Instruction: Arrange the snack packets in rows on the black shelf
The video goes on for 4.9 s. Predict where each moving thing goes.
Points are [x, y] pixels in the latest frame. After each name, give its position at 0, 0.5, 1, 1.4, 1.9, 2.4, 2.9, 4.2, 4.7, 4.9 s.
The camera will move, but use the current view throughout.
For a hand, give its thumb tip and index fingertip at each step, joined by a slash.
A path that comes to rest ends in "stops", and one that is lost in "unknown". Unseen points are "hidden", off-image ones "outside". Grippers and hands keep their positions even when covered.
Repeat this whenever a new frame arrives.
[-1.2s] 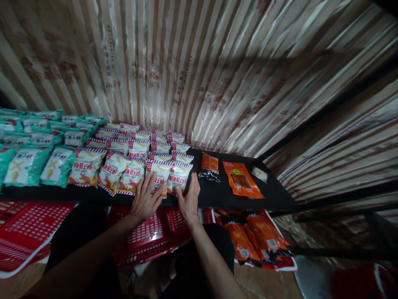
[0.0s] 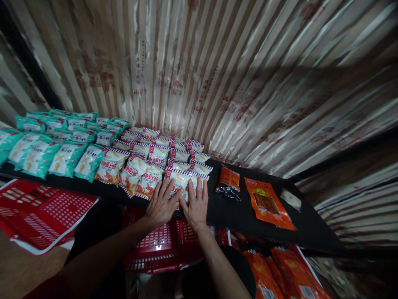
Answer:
left hand: [177, 203]/[183, 190] [149, 190]/[150, 175] [150, 190]/[151, 175] [152, 194]/[153, 179] [169, 212]/[176, 199] [173, 220]/[178, 205] [179, 221]/[187, 207] [197, 220]/[201, 203] [177, 197]/[184, 186] [176, 197]/[182, 185]
right hand: [181, 195]/[189, 180] [172, 201]/[176, 186] [171, 200]/[174, 186] [174, 201]/[176, 186] [175, 206]/[176, 190] [180, 214]/[180, 197] [190, 214]/[191, 198] [222, 219]/[221, 201] [192, 202]/[195, 185] [191, 204]/[192, 188]

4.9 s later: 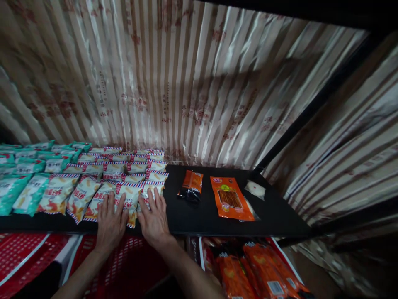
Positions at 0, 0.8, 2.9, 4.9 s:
left hand: [126, 210]/[124, 195] [156, 228]/[154, 207] unknown
right hand: [139, 214]/[138, 196] [174, 231]/[170, 210] outside/[249, 268] outside/[230, 275]

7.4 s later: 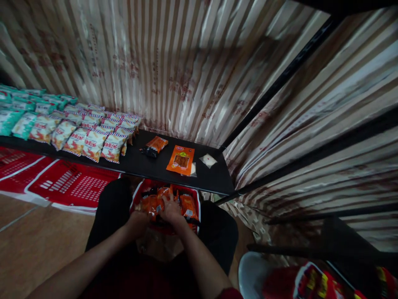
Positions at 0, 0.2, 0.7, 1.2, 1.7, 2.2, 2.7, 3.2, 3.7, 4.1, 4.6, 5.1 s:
small orange and black snack packet: [155, 147] [155, 147] [155, 147] [155, 147] [155, 147] [158, 144] [159, 143] [161, 140] [163, 138] [162, 137] [160, 138] [157, 140]
left hand: [145, 221]/[151, 216] [152, 211]/[154, 211] [162, 182]/[166, 181] [159, 172]/[164, 170] [154, 155]/[159, 150] [152, 145]/[148, 141] [154, 142]/[152, 140] [155, 140]/[154, 137] [156, 138]/[147, 136] [158, 139]/[153, 135] [153, 136]/[149, 135] [150, 132]/[149, 134]
right hand: [161, 212]/[161, 198] [160, 210]/[162, 198] [164, 209]/[162, 198] [167, 206]/[162, 194] [166, 202]/[162, 193] [163, 148]/[165, 150] [159, 145]/[161, 146] [162, 142]/[166, 142] [163, 140]/[168, 143] [161, 139]/[165, 141] [156, 141]/[158, 143] [154, 139]/[153, 144]

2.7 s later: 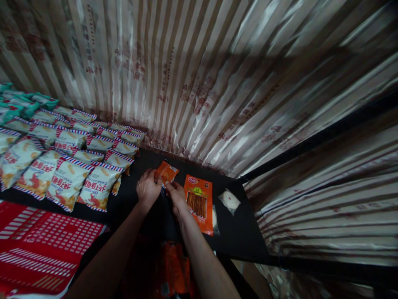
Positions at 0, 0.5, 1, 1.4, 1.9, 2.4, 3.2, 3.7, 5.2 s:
small orange and black snack packet: [165, 175] [169, 172] [171, 169] [171, 168] [168, 171] [164, 174] [163, 181] [164, 178] [170, 169]
left hand: [159, 177]/[155, 171] [161, 174]/[160, 168] [162, 171]/[149, 164] [166, 173]/[157, 165] [158, 169]/[152, 164] [155, 166]/[153, 164] [159, 164]/[157, 164] [161, 167]/[160, 168] [161, 170]/[163, 166]
right hand: [165, 181]/[168, 181] [171, 179]/[176, 177] [173, 176]/[178, 178] [169, 174]/[174, 174] [164, 178]/[166, 179] [165, 189]/[159, 192] [168, 184]/[167, 176] [169, 183]/[169, 176] [167, 183]/[173, 173]

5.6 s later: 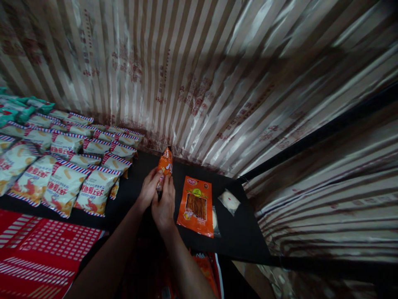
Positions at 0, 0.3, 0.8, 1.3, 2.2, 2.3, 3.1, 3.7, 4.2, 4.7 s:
small orange and black snack packet: [165, 168] [162, 168] [163, 172] [163, 171] [155, 152] [154, 151] [151, 149] stops
left hand: [162, 172]/[163, 169] [166, 175]/[163, 169] [164, 176]/[163, 171] [163, 174]/[164, 172] [147, 165]/[146, 157] [146, 165]/[145, 157] [146, 169]/[147, 159] stops
right hand: [157, 192]/[165, 175] [153, 197]/[163, 176] [169, 180]/[172, 174] [165, 180]/[164, 179] [153, 157]/[155, 161] [152, 156]/[154, 160] [149, 154]/[154, 158] [151, 157]/[159, 152] [151, 157]/[159, 153] [153, 163]/[159, 156]

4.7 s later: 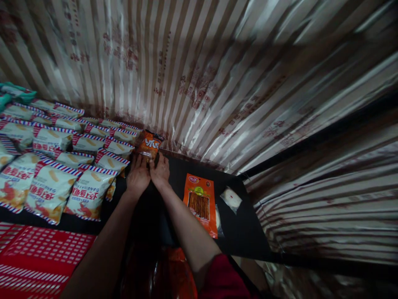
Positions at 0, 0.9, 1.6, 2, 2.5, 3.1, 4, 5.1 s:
small orange and black snack packet: [175, 270] [175, 270] [169, 260] [172, 263] [176, 267] [180, 264] [195, 293] [165, 268]
left hand: [146, 168]/[146, 158] [173, 220]/[179, 210] [169, 294]/[176, 275] [170, 295]/[179, 271] outside/[184, 281] outside/[188, 287] [168, 293]/[171, 276] [166, 279]/[165, 264]
right hand: [152, 161]/[159, 152] [182, 229]/[175, 219] [192, 281]/[186, 269] [184, 287]/[186, 267] [190, 285]/[190, 268] [197, 290]/[195, 271] outside outside/[189, 294]

